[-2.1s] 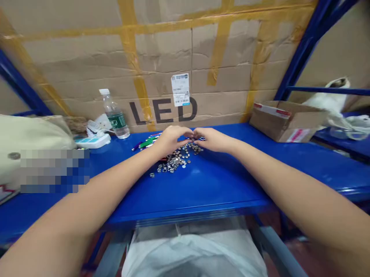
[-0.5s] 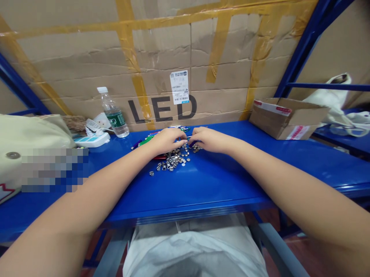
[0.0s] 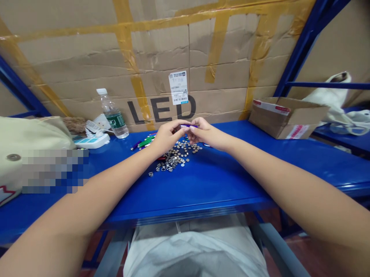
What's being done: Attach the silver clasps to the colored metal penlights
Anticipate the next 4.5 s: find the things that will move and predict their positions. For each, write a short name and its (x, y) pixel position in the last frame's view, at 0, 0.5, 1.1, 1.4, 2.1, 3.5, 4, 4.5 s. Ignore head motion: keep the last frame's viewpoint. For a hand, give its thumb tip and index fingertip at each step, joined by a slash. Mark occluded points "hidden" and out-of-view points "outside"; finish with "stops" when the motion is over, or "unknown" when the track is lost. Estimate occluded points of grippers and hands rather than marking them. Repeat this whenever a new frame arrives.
purple metal penlight: (186, 126) (178, 143) (177, 140) (178, 139) (176, 139) (178, 139) stops
left hand: (188, 129)/(191, 124) (188, 147)/(186, 147) (182, 145)/(180, 140) (184, 145)/(181, 140) (179, 140)/(180, 137) (174, 137)/(178, 135) (177, 141)/(182, 138) (178, 142)/(184, 139)
right hand: (188, 128)/(189, 127) (196, 152)/(193, 154) (186, 138)/(185, 136) (184, 138)/(183, 136) (184, 140)/(184, 139) (180, 142)/(181, 144) (181, 143)/(185, 147) (182, 142)/(185, 146)

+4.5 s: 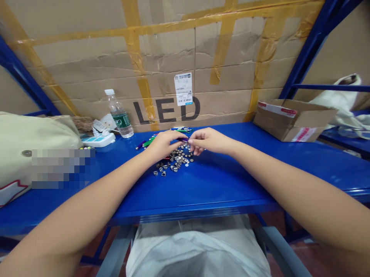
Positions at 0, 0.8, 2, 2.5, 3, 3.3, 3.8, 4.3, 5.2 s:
small silver clasp: hidden hidden (188, 159) (190, 141) (187, 140) (187, 142) hidden hidden hidden
right hand: (187, 142)/(189, 146) (191, 137)/(189, 134) (192, 161)/(188, 160) (191, 143)/(191, 140) (191, 141)/(189, 138) (190, 143)/(187, 141) (189, 163)/(187, 164) (192, 160)/(188, 160) (192, 157)/(189, 159)

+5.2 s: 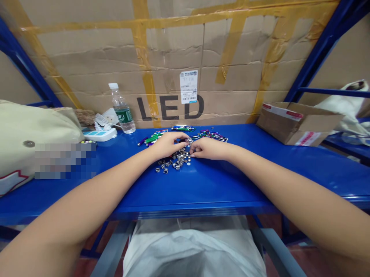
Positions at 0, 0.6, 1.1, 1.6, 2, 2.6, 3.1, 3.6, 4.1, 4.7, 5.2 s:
purple metal penlight: (185, 140) (186, 141) (185, 140) (183, 140) (183, 140) (184, 140) (185, 139) (178, 133) (177, 133) (181, 136) (185, 137)
small silver clasp: (190, 155) (194, 140) (193, 138) hidden hidden hidden hidden hidden hidden hidden hidden
small silver clasp: hidden hidden hidden hidden (191, 160) (192, 143) (190, 139) hidden hidden hidden hidden
small silver clasp: hidden hidden hidden hidden hidden hidden hidden hidden (176, 156) (188, 135) (189, 137)
left hand: (186, 143)/(191, 141) (187, 144)/(191, 142) (187, 143)/(190, 141) (185, 142)/(188, 140) (185, 143)/(189, 141) (185, 143)/(189, 142) (187, 142)/(189, 141) (179, 135)/(183, 134) (179, 135)/(183, 134) (186, 139)/(187, 139) (188, 140)/(191, 142)
right hand: (195, 155)/(191, 157) (193, 141)/(195, 142) (194, 139)/(194, 138) (194, 160)/(188, 161) (196, 161)/(192, 160) (194, 147)/(192, 146) (191, 139)/(187, 132) (174, 156)/(172, 155) (177, 156)/(177, 158) (188, 137)/(186, 132) (189, 138)/(187, 138)

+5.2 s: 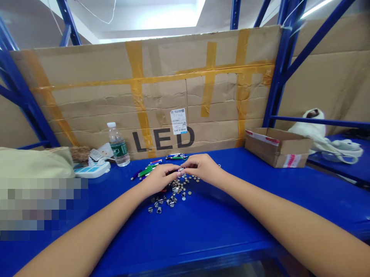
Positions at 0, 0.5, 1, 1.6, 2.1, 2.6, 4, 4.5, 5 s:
purple metal penlight: (178, 169) (178, 166) (180, 168) (181, 167) (185, 171) (185, 170) (192, 166) (191, 167) hidden
left hand: (181, 173)/(184, 173) (180, 170)/(182, 174) (181, 172)/(184, 168) (180, 170)/(182, 166) (182, 174)/(186, 172) (184, 173)/(188, 173) (186, 160)/(185, 163) (191, 163)/(185, 169) unknown
right hand: (182, 171)/(180, 170) (183, 168)/(177, 165) (182, 168)/(186, 174) (183, 164)/(186, 174) (189, 172)/(193, 172) (186, 169)/(193, 171) (192, 167)/(193, 167) (188, 169)/(189, 165) (190, 164)/(193, 164)

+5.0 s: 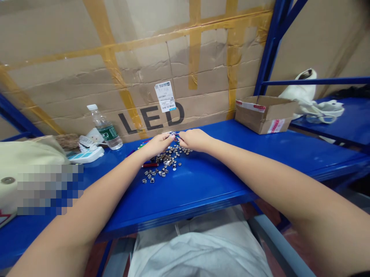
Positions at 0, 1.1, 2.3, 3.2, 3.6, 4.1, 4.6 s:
right hand: (179, 139)/(182, 140) (185, 130)/(185, 133) (191, 153)/(190, 150) (189, 152)/(188, 152) (191, 152)/(191, 152) stops

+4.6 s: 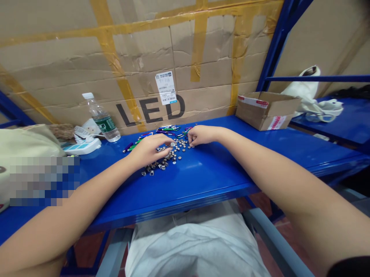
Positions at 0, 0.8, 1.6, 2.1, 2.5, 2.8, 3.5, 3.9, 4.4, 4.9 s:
left hand: (172, 148)/(174, 144) (172, 150)/(175, 145) (172, 150)/(175, 146) (173, 151)/(176, 147) (173, 151)/(176, 147) (172, 150)/(175, 146) (172, 150)/(175, 146) (172, 150)/(175, 145) (171, 149)/(175, 145) (169, 145)/(173, 135)
right hand: (194, 146)/(191, 146) (186, 145)/(183, 148) (187, 148)/(187, 148) (183, 145)/(180, 147) (184, 147)/(182, 147) (179, 144)/(176, 145) (182, 145)/(179, 146) (186, 142)/(182, 143) (185, 145)/(183, 145) (175, 138)/(174, 136)

